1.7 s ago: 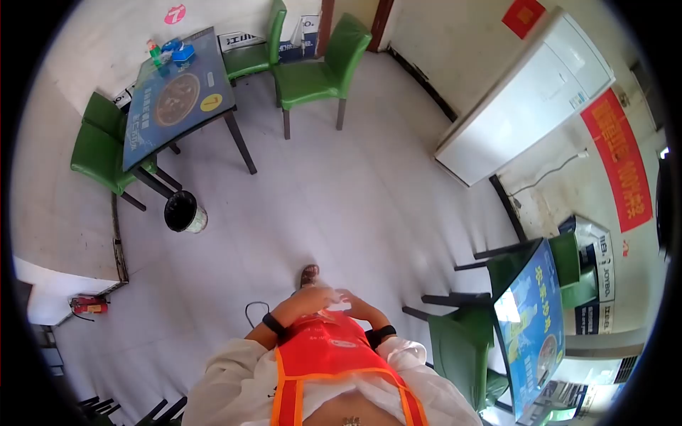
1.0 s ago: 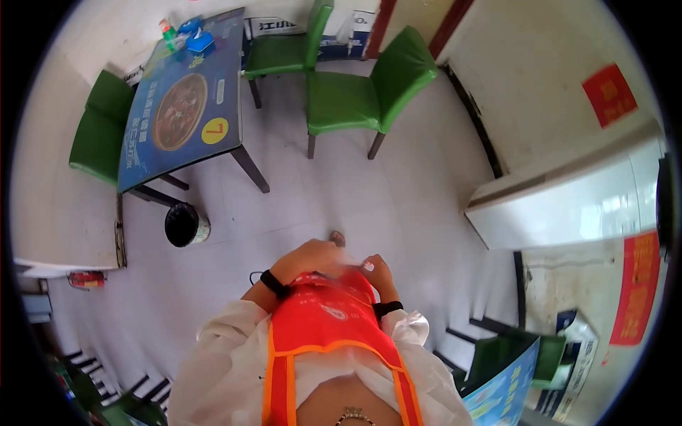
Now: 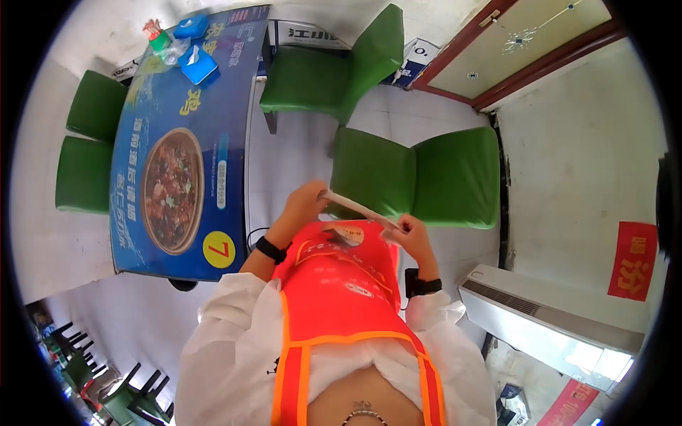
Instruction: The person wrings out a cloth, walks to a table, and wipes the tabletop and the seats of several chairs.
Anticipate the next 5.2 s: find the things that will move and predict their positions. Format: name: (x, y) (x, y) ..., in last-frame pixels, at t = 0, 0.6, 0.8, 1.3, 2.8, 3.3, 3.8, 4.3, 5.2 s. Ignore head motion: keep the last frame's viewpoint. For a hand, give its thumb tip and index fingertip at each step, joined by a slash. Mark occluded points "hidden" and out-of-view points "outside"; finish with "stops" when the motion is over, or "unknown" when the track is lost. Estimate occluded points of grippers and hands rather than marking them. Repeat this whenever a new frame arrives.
beige cleaning cloth: (360, 210) (360, 101) (371, 83) (404, 61) (380, 46) (381, 43) (387, 36) stops
left hand: (326, 197)/(321, 191) (308, 125)/(304, 125) (336, 99)/(331, 97) (373, 56)/(371, 58) (287, 69)/(289, 71) (337, 58)/(339, 58) (391, 43)/(393, 35) (388, 54)/(388, 44) (384, 61)/(385, 52)
right hand: (389, 229)/(401, 233) (401, 90)/(408, 86) (409, 92)/(417, 93) (431, 69)/(439, 75) (385, 57)/(390, 43) (386, 54)/(389, 39) (391, 46)/(393, 36) (391, 60)/(399, 47) (391, 42)/(401, 36)

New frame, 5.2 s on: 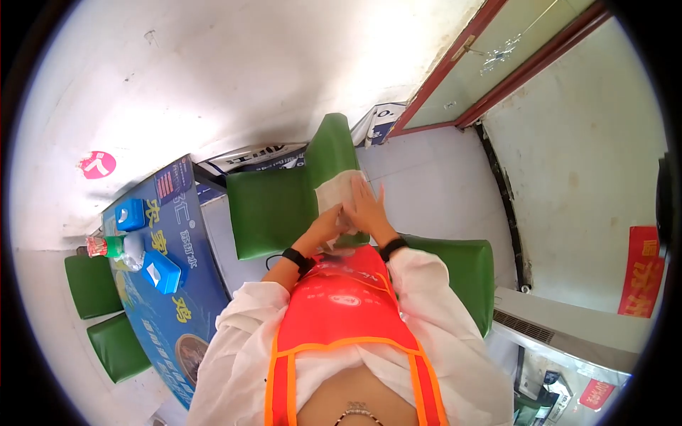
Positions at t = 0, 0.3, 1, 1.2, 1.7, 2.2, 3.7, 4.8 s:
beige cleaning cloth: (339, 194) (342, 193) (352, 204) (375, 176) (341, 158) (355, 191) (313, 215) (287, 225)
left hand: (346, 231)/(342, 206) (345, 229)/(340, 208) (344, 193)/(339, 189) (360, 197)/(361, 191) (341, 189)/(323, 167) (352, 248)/(346, 245) (329, 233)/(322, 218) (283, 242)/(286, 238)
right hand: (346, 199)/(356, 176) (343, 215)/(352, 190) (367, 204)/(364, 198) (402, 160)/(399, 155) (336, 177)/(335, 151) (350, 238)/(351, 217) (336, 207)/(332, 182) (344, 195)/(348, 180)

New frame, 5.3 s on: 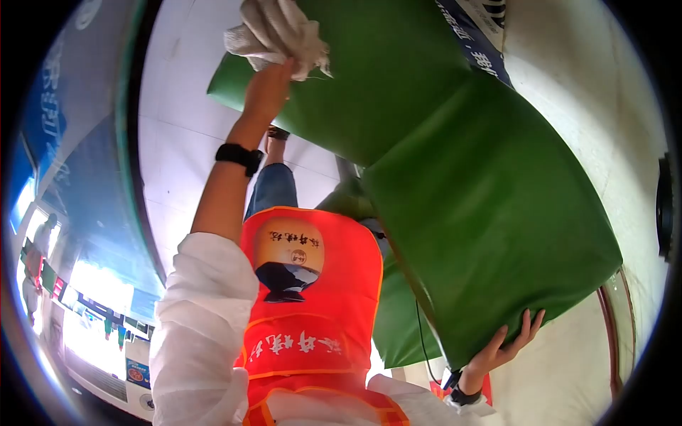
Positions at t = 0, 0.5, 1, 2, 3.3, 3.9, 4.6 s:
beige cleaning cloth: (279, 38) (293, 28) (310, 65) (372, 67) (349, 153) (298, 318) (207, 242)
left hand: (292, 61)/(283, 83) (309, 50)/(302, 68) (337, 129)/(321, 125) (357, 72)/(349, 67) (335, 146)/(344, 143) (296, 325)/(302, 315) (210, 266)/(194, 248)
right hand: (511, 327)/(529, 310) (509, 305)/(524, 289) (510, 306)/(523, 289) (510, 316)/(520, 300) (503, 342)/(519, 326) (325, 335)/(321, 318) (202, 273)/(190, 254)

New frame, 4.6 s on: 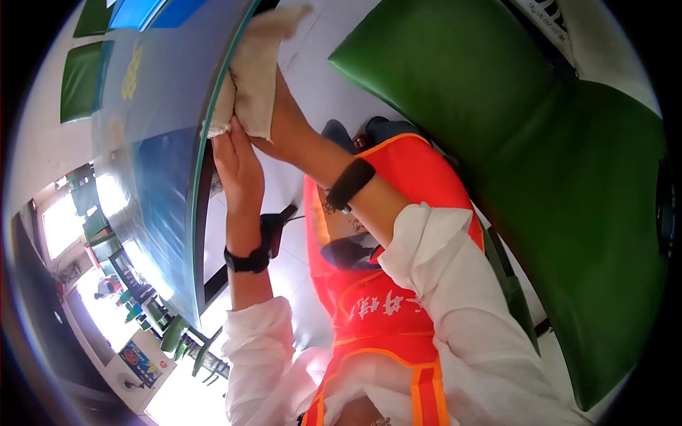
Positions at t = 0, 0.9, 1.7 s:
beige cleaning cloth: (249, 80) (250, 81) (267, 54)
left hand: (236, 120)/(231, 98) (240, 123)/(228, 100) (255, 102)/(237, 81)
right hand: (223, 120)/(226, 72) (230, 125)/(230, 68) (241, 92)/(247, 31)

